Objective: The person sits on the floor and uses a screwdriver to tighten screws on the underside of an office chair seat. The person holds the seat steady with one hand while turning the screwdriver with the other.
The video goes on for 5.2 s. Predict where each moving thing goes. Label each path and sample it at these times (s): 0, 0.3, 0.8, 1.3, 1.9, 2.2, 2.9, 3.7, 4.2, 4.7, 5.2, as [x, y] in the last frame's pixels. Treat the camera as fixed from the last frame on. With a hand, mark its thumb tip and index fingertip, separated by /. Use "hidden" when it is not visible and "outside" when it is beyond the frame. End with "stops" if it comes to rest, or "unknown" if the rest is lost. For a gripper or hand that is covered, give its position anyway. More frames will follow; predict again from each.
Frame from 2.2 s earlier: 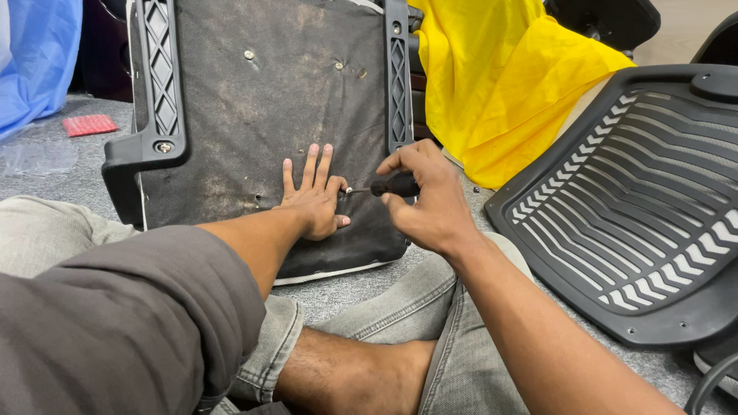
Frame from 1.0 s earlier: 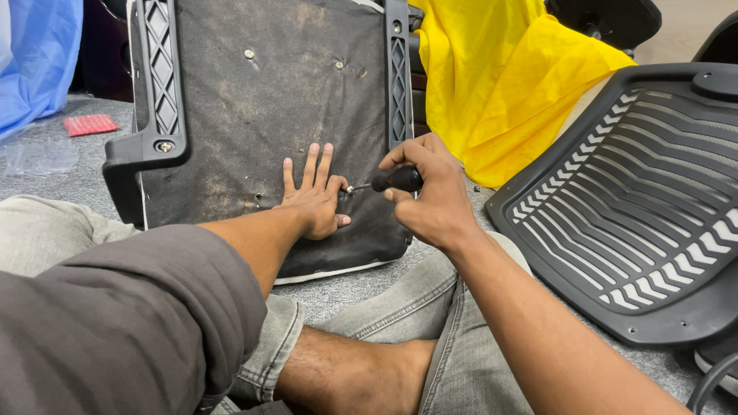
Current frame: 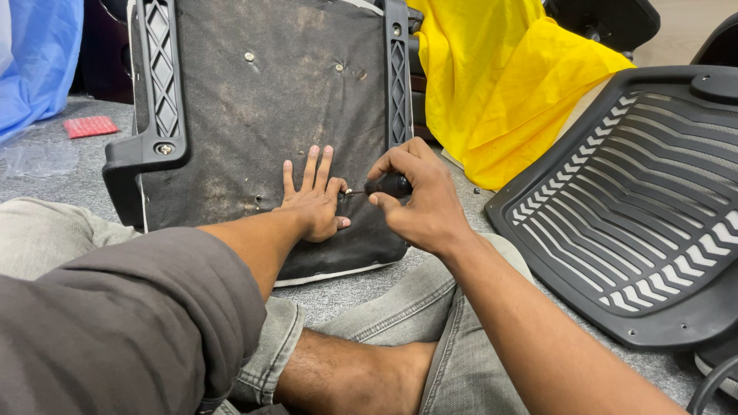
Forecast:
black-handled screwdriver: [385, 186] [388, 191] [387, 185] [391, 182] [392, 180] [393, 188] [396, 187] [402, 174] [400, 198] [397, 237] [389, 227]
right hand: [381, 200]/[380, 180] [391, 205]/[376, 188] [386, 200]/[385, 181] [382, 194]/[389, 175] [386, 187]/[394, 166] [412, 197]/[398, 173] [413, 197]/[406, 172] [411, 178]/[420, 146] [406, 154]/[425, 155] [366, 195]/[371, 200] [352, 186]/[362, 193]

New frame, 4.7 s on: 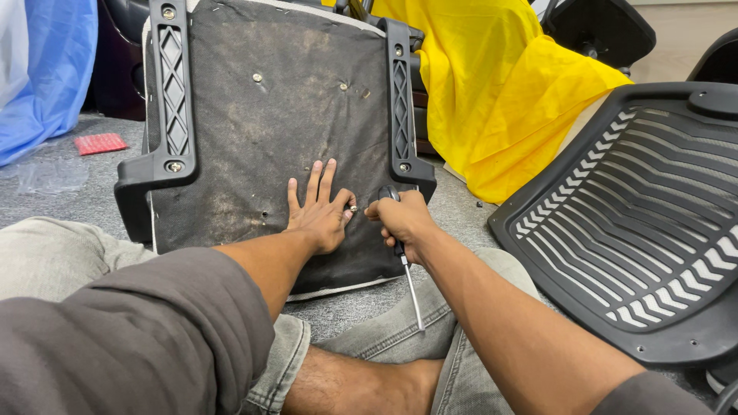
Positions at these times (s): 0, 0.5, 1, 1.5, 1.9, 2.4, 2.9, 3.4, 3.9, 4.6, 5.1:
black-handled screwdriver: [400, 249] [392, 240] [379, 251] [378, 251] [384, 251] [403, 252] [435, 247] [484, 249] [558, 278] [602, 348] [603, 395]
small silver screw: [353, 209] [355, 205] [352, 210] [351, 209] [360, 207] [385, 199] [419, 194] [468, 196] [542, 229] [573, 297] [571, 352]
left hand: [349, 212]/[351, 204] [351, 212]/[353, 204] [351, 213]/[353, 203] [350, 218]/[352, 199] [351, 219]/[349, 188] [357, 234]/[351, 190] [372, 244]/[365, 196] [451, 231]/[444, 210] [532, 249]/[528, 230] [563, 286]/[568, 272] [572, 299]/[576, 291]
right hand: [369, 208]/[374, 213] [356, 200]/[365, 206] [350, 211]/[361, 216] [352, 207]/[359, 217] [364, 209]/[368, 213] [387, 203]/[389, 209] [422, 198]/[424, 202] [475, 200]/[473, 203] [554, 230]/[553, 234] [589, 298]/[582, 302] [577, 343]/[576, 355]

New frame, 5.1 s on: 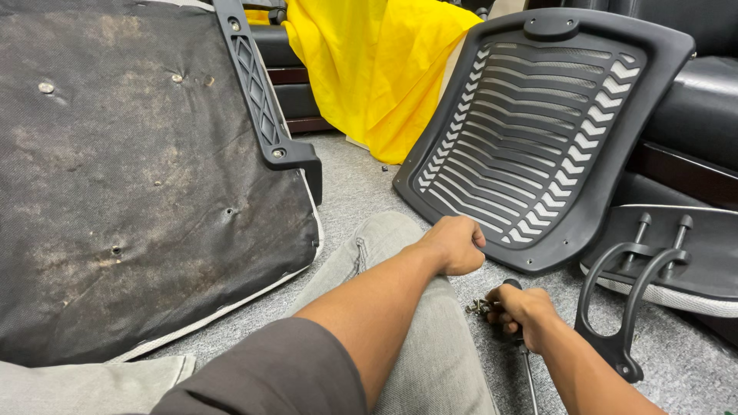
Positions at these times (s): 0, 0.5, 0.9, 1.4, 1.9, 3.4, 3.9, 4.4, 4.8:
black-handled screwdriver: [520, 339] [522, 337] [464, 218] [397, 161] [305, 166] [234, 194] [235, 197] [237, 198] [250, 220]
black chair seat with armrests: [122, 167] [122, 167] [122, 167] [122, 167] [122, 167] [139, 165] [139, 169] [139, 171] [133, 163]
left hand: [471, 257]/[477, 246] [478, 259]/[479, 248] [427, 203]/[430, 191] [345, 201]/[339, 186] [253, 218]/[248, 204] [17, 141]/outside [16, 152]/outside [15, 150]/outside outside
right hand: [492, 295]/[493, 306] [488, 292]/[501, 312] [444, 223]/[462, 247] [374, 161]/[396, 157] [267, 175]/[298, 155] [216, 200]/[249, 184] [218, 203]/[239, 188] [222, 204]/[242, 190] [242, 229]/[259, 207]

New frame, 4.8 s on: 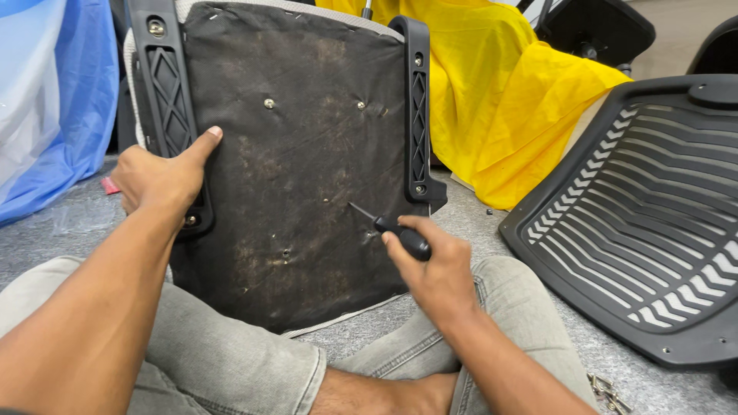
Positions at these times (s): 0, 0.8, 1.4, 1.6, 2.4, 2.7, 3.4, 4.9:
black-handled screwdriver: [394, 233] [387, 236] [406, 206] [396, 177] [338, 124] [336, 122] [326, 121] [327, 119]
left hand: [215, 138]/[155, 168] [242, 145]/[171, 169] [242, 170]/[196, 172] [240, 172]/[192, 174] [238, 182]/[191, 181] [236, 183]/[191, 184] stops
right hand: [389, 240]/[402, 222] [381, 250]/[391, 230] [401, 207]/[411, 197] [389, 182]/[399, 167] [330, 133]/[351, 112] [328, 130]/[346, 108] [335, 135]/[308, 110] [324, 127]/[333, 110]

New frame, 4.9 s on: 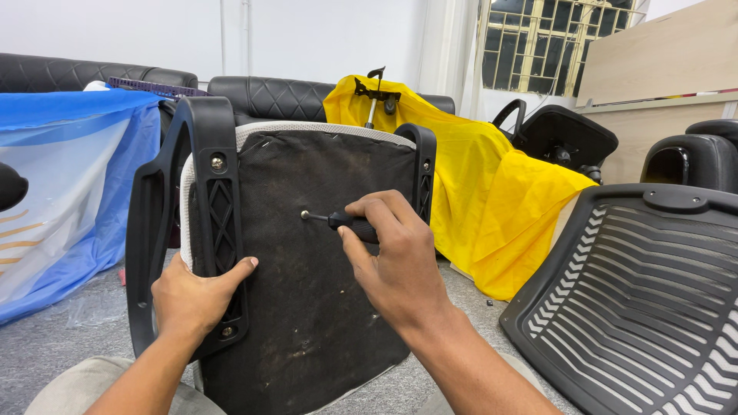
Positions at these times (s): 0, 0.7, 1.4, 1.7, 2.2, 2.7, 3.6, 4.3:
right hand: [344, 228]/[351, 215] [335, 241]/[336, 216] [366, 241]/[343, 224] [342, 233]/[358, 209] [347, 222]/[374, 219] [345, 229]/[369, 217] [340, 230]/[363, 222] [339, 241]/[348, 215]

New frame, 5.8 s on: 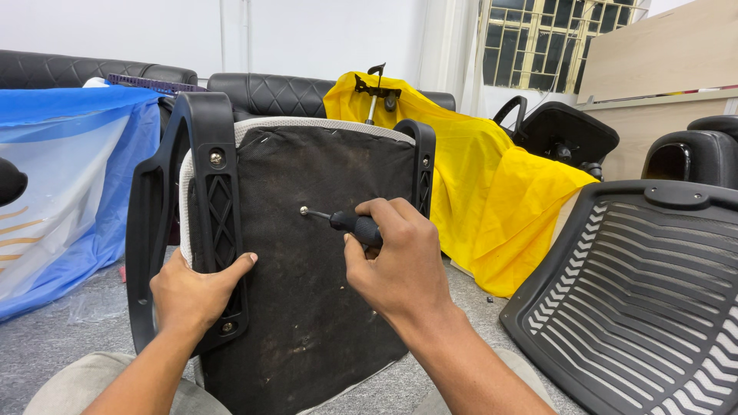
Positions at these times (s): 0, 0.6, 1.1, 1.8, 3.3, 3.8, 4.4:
black-handled screwdriver: [346, 222] [337, 229] [340, 226] [332, 228] [346, 218] [352, 228] [344, 242]
right hand: [353, 233]/[359, 216] [333, 241]/[336, 225] [350, 239]/[337, 219] [323, 247]/[323, 229] [339, 224]/[354, 206] [356, 246]/[363, 216] [342, 258]/[347, 237]

